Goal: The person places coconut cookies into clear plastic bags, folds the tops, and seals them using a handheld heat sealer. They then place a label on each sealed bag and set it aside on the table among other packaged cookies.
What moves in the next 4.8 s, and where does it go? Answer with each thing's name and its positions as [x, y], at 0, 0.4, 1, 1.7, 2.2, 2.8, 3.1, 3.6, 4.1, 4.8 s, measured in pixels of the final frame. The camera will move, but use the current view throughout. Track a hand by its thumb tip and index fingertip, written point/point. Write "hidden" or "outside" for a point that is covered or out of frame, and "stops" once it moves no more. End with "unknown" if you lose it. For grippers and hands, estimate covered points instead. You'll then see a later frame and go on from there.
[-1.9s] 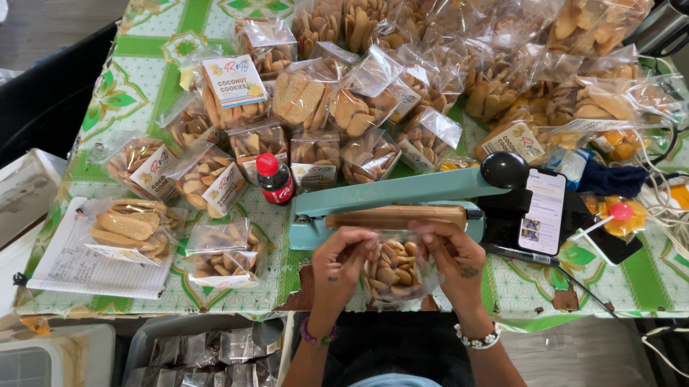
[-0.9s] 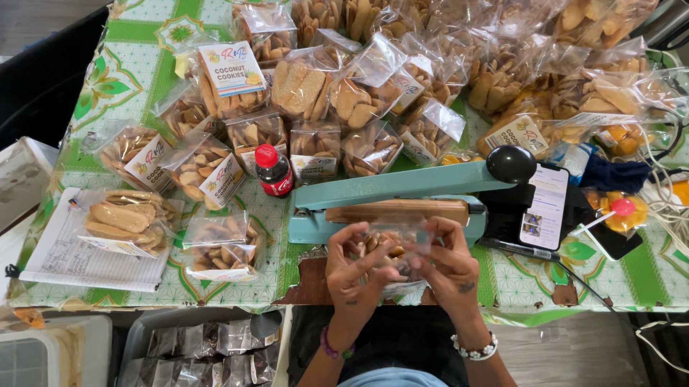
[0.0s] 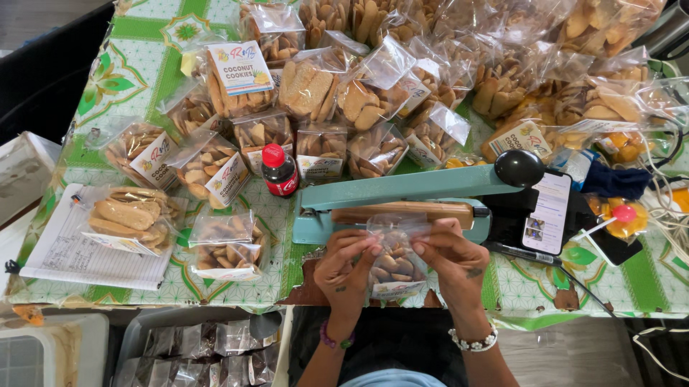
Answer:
left hand: [380, 249]/[373, 239] [376, 245]/[369, 236] [359, 243]/[374, 232] [371, 265]/[373, 247] [376, 248]/[375, 238] [389, 270]/[389, 252] [394, 261]/[392, 254] [389, 255]/[386, 254] [386, 248]/[379, 241] [397, 262]/[380, 213]
right hand: [416, 249]/[420, 240] [415, 248]/[420, 227] [450, 237]/[428, 223] [446, 266]/[436, 245] [430, 242]/[430, 234] [433, 254]/[411, 253] [434, 250]/[424, 263] [433, 256]/[429, 245] [420, 242]/[432, 238] [417, 255]/[422, 243]

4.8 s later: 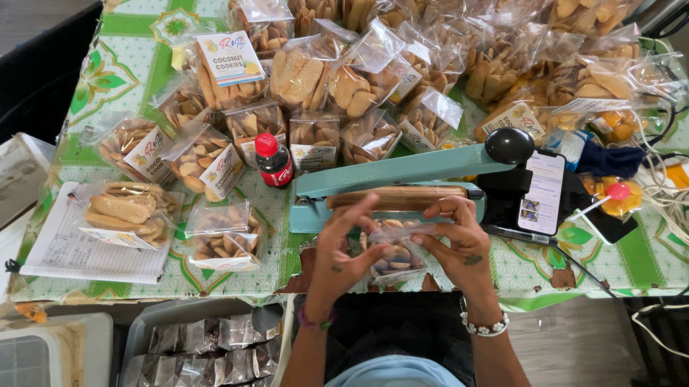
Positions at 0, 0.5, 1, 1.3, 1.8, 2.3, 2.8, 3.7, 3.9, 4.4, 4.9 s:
clear bag of small coconut cookies: [395, 252] [402, 252] [401, 255] [401, 254] [400, 254] [402, 253] [396, 249] [394, 250] [395, 248] [394, 248] [446, 295]
left hand: [393, 249]/[374, 201] [384, 251]/[360, 204] [399, 257]/[400, 236] [401, 252]/[400, 230] [381, 243]/[374, 211] [374, 246]/[381, 219] [371, 245]/[381, 234] [378, 246]/[371, 206] [380, 254]/[368, 240] [375, 252]/[373, 244] [398, 270]/[461, 265]
right hand: [413, 242]/[418, 230] [426, 245]/[432, 238] [414, 247]/[420, 236] [422, 249]/[433, 199] [415, 246]/[435, 200] [434, 255]/[423, 240] [420, 253]/[414, 222] [403, 250]/[403, 237] [403, 256]/[406, 239] [404, 247]/[407, 231] [455, 268]/[456, 253]

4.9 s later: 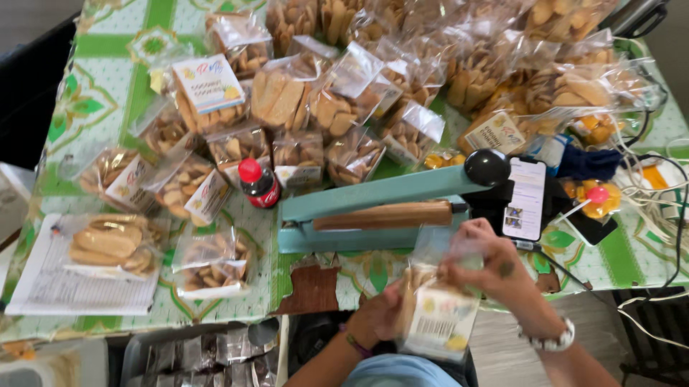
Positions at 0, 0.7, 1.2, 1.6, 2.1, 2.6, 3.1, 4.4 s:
clear bag of small coconut cookies: [436, 306] [410, 243] [409, 242] [406, 240] [406, 247] stops
left hand: [386, 286]/[450, 274] [366, 227]/[418, 224] [365, 228]/[418, 225] [362, 228]/[416, 226] [361, 233]/[415, 231] stops
right hand: [443, 278]/[443, 263] [402, 197]/[408, 172] [403, 200]/[396, 158] [432, 121]/[407, 143] [392, 188]/[405, 145] [405, 204]/[410, 165] [414, 207]/[395, 180] [414, 208]/[402, 168]

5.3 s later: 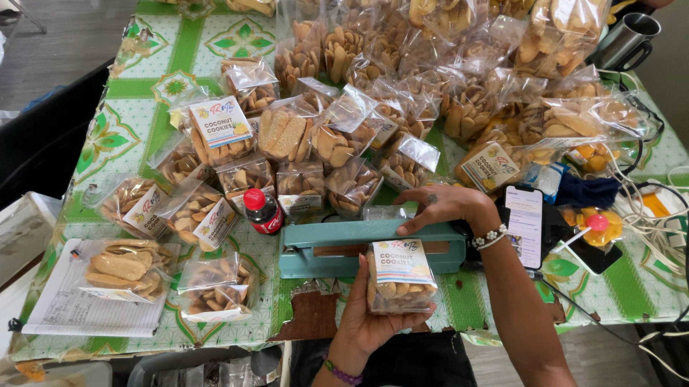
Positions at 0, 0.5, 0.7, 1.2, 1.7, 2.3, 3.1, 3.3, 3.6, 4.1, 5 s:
clear bag of small coconut cookies: [401, 275] [400, 275] [400, 274] [401, 275] [400, 275] [399, 275] [393, 314] [391, 336] [373, 321] [363, 310] [250, 115]
left hand: [357, 259]/[408, 260] [358, 258]/[409, 259] [357, 258]/[409, 259] [357, 258]/[410, 258] [356, 257]/[409, 260] [355, 257]/[408, 259] [353, 315]/[391, 275] [361, 338]/[388, 286] [375, 321]/[372, 303] [355, 327]/[336, 309] [304, 117]/[292, 78]
right hand: [403, 234]/[400, 204] [403, 232]/[400, 204] [404, 233]/[400, 204] [404, 232]/[400, 203] [403, 233]/[400, 203] [403, 233]/[399, 204] [399, 256]/[391, 241] [396, 306]/[400, 296] [384, 317]/[379, 310] [385, 307]/[404, 293] [448, 83]/[447, 68]

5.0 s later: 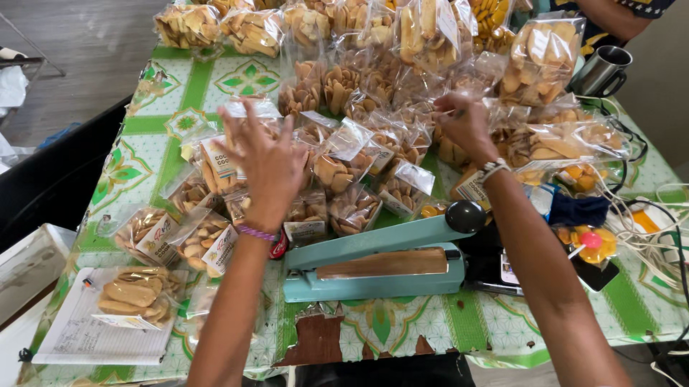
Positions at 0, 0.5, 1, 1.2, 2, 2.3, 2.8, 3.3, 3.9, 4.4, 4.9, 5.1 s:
clear bag of small coconut cookies: [415, 134] [421, 143] [437, 121] [442, 110] hidden outside [372, 348] [368, 331] [361, 346] [370, 329] stops
left hand: [305, 150]/[294, 116] [369, 125]/[375, 115] [409, 85]/[401, 89] [447, 88]/[411, 77] [368, 211]/[349, 205] [375, 326]/[353, 311] [330, 356]/[333, 289] [344, 289]/[352, 270] [385, 275]/[399, 269] [348, 290]/[350, 269] [343, 290]/[345, 267] [343, 282]/[342, 271]
right hand: [438, 115]/[436, 101] [434, 129]/[430, 125] [448, 75]/[448, 78] [455, 52]/[452, 53] [445, 230]/[449, 221] [423, 306]/[428, 292] [423, 340]/[392, 276] [414, 288]/[396, 264] [400, 285]/[393, 264] [396, 272]/[390, 267] [390, 277]/[386, 268] [389, 276]/[385, 268]

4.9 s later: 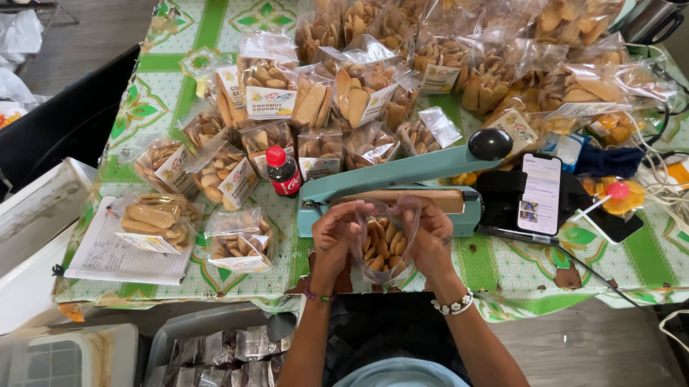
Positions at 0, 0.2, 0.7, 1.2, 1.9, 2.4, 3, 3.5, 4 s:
clear bag of small coconut cookies: [384, 243] [385, 245] [392, 255] [381, 243] [387, 245] [400, 248] [393, 245] stops
left hand: [359, 224]/[362, 202] [359, 219]/[358, 208] [375, 226]/[376, 218] [363, 215]/[364, 205] [380, 272]/[350, 228] [438, 257]/[422, 244] [397, 270]/[364, 226] [385, 250]/[382, 240] [384, 248]/[384, 237]
right hand: [407, 215]/[402, 206] [405, 215]/[401, 208] [407, 220]/[402, 218] [411, 205]/[406, 198] [403, 265]/[417, 230] [397, 264]/[416, 240] [412, 257]/[420, 239] [417, 243]/[415, 231] [413, 243]/[412, 230]

